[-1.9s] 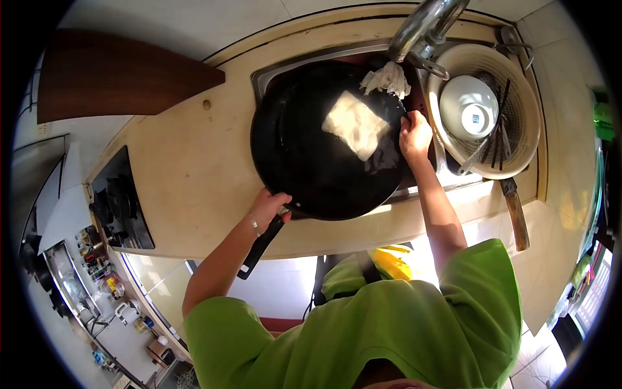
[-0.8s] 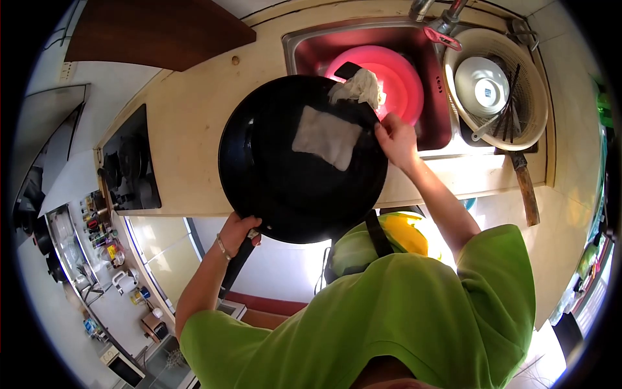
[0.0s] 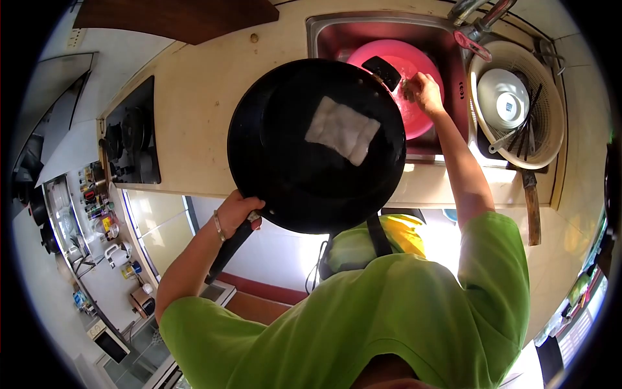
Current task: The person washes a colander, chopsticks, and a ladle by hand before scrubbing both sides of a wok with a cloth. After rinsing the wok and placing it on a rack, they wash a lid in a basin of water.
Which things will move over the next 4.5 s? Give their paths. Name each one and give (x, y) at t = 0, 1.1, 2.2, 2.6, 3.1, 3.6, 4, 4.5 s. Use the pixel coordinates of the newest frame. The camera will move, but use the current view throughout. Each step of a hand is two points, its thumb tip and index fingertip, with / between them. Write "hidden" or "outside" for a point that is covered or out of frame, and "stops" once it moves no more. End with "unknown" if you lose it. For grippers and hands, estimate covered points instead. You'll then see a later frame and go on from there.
black wok with long handle: (317, 146) (320, 141) (322, 141) (322, 140) (320, 137) (332, 132) (354, 124) (381, 101)
small square dishcloth: (342, 130) (352, 114) (276, 181) (366, 159) (329, 101) (293, 165) (313, 165) (380, 110)
left hand: (263, 202)/(264, 201) (263, 189)/(264, 194) (269, 161)/(269, 189) (262, 178)/(266, 192) (261, 181)/(263, 193) (269, 166)/(271, 179) (275, 134)/(295, 158) (337, 140)/(340, 114)
right hand: (411, 86)/(413, 83) (361, 121)/(354, 115) (293, 200)/(272, 185) (383, 177)/(367, 175) (333, 122)/(318, 107) (299, 205)/(284, 177) (339, 203)/(307, 173) (376, 171)/(363, 148)

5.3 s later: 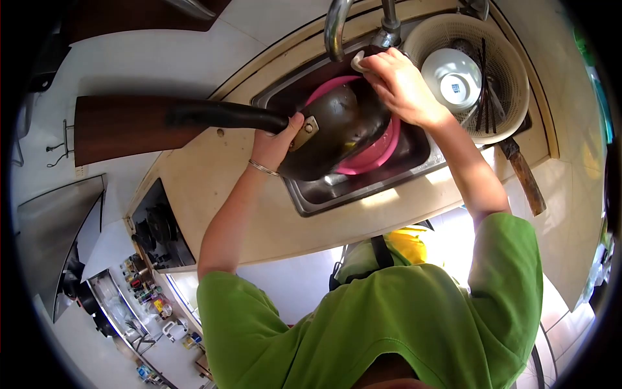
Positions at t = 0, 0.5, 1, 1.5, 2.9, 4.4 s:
black wok with long handle: (335, 126) (327, 126) (311, 137) (325, 135) (311, 133) (327, 138)
small square dishcloth: (360, 62) (282, 135) (299, 68) (285, 94) (274, 137) (308, 131)
left hand: (300, 117)/(297, 128) (290, 145)/(289, 150) (284, 156)/(296, 162) (294, 166)/(302, 163) (287, 161)/(303, 163) (278, 156)/(301, 131)
right hand: (372, 81)/(365, 69) (291, 143)/(287, 132) (300, 69)/(302, 69) (293, 107)/(288, 98) (290, 146)/(281, 138) (313, 143)/(309, 131)

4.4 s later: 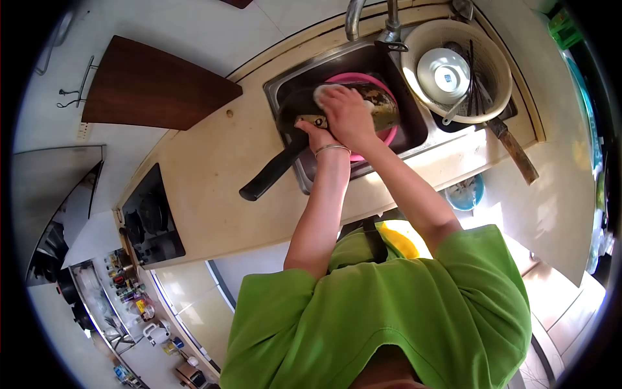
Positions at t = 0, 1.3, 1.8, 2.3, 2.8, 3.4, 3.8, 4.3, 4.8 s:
black wok with long handle: (338, 111) (326, 111) (324, 105) (336, 92) (323, 86) (321, 72) (322, 83) (319, 106) (328, 122)
small square dishcloth: (326, 95) (308, 104) (322, 99) (379, 127) (360, 139) hidden hidden hidden hidden
left hand: (293, 123)/(314, 105) (300, 123)/(315, 112) (290, 109)/(311, 94) (290, 86)/(307, 79) (290, 89)/(300, 81) (280, 77)/(288, 70) (295, 85)/(296, 81) (306, 111)/(305, 106) (315, 137)/(316, 126)
right hand: (330, 105)/(326, 96) (319, 115)/(307, 109) (340, 119)/(323, 109) (386, 139)/(370, 135) (362, 123)/(362, 119) (366, 129)/(364, 123) (372, 141)/(369, 138) (370, 126)/(364, 128) (369, 116)/(359, 120)

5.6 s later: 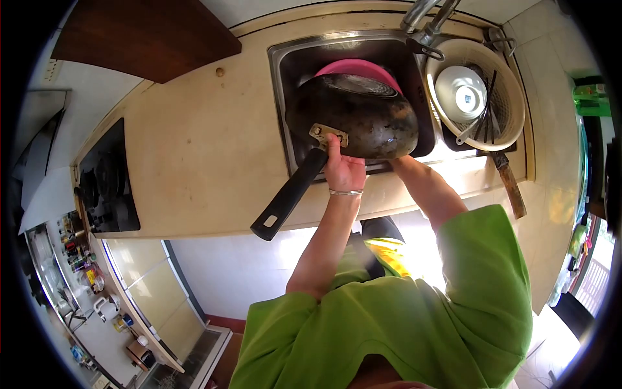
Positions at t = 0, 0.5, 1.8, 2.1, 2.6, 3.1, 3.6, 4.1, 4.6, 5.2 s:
black wok with long handle: (353, 116) (350, 116) (356, 115) (353, 125) (351, 130) (357, 128) stops
large thin beige cloth: hidden hidden hidden (375, 171) (377, 168) (328, 73) (260, 119) (340, 165) (329, 130) (433, 128)
left hand: (328, 136)/(333, 123) (327, 131)/(334, 117) (324, 124)/(334, 110) (329, 145)/(337, 129) (343, 163)/(353, 157) (371, 222)/(378, 210) (251, 173)/(235, 145) (181, 161)/(191, 153) (53, 118)/(66, 106) unknown
right hand: (371, 125)/(368, 120) (367, 145)/(363, 135) (355, 156)/(352, 147) (387, 184)/(376, 175) (390, 173)/(376, 160) (340, 102)/(345, 91) (248, 109)/(263, 107) (239, 161)/(271, 126) (460, 165)/(460, 154) (485, 259)/(498, 206)

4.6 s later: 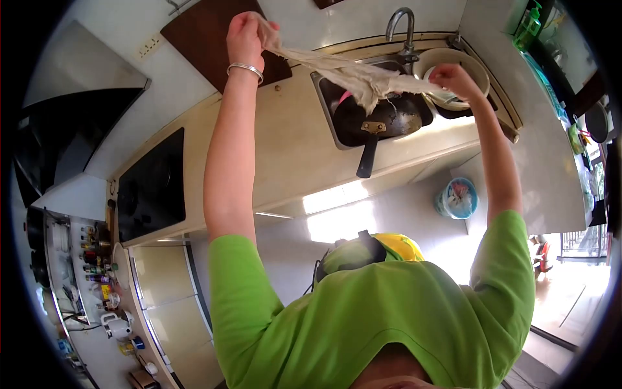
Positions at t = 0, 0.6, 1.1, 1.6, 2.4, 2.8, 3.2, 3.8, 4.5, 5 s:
black wok with long handle: (379, 117) (379, 117) (379, 117) (379, 117) (379, 117) (379, 117) (379, 117) (379, 117) (377, 119) (374, 101)
large thin beige cloth: (358, 78) (392, 48) (403, 14) (405, 43) (267, 86) (242, 87) (258, 143) (270, 153) (250, 145) (250, 145)
left hand: (260, 11)/(266, 12) outside outside outside (162, 44)/(164, 47) (161, 83)/(164, 83) (197, 177)/(197, 175) (206, 220)/(208, 211) (383, 150)/(374, 152) (362, 135)/(355, 133)
right hand: (431, 80)/(429, 77) (418, 41)/(414, 34) (465, 14)/(461, 16) (469, 16)/(466, 15) (308, 11)/(312, 9) (265, 45)/(271, 44) (282, 151)/(278, 148) (345, 212)/(335, 205) (421, 107)/(422, 114) (426, 96)/(418, 100)

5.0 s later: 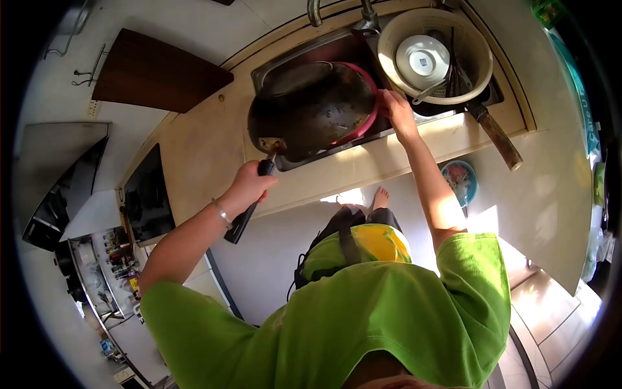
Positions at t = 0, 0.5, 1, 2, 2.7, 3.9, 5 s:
black wok with long handle: (312, 109) (267, 97) (259, 111) (332, 95) (304, 82) (281, 94) (239, 124)
left hand: (276, 179)/(267, 178) (240, 196)/(237, 195) (227, 220)/(234, 211) (280, 152)/(299, 150) (267, 133)/(280, 131) (267, 145)/(261, 132) (243, 181)/(238, 172)
right hand: (385, 92)/(378, 95) (341, 106)/(340, 105) (318, 112)/(314, 106) (366, 51)/(365, 47) (368, 48)/(368, 43) (324, 81)/(319, 76) (287, 85)/(286, 77)

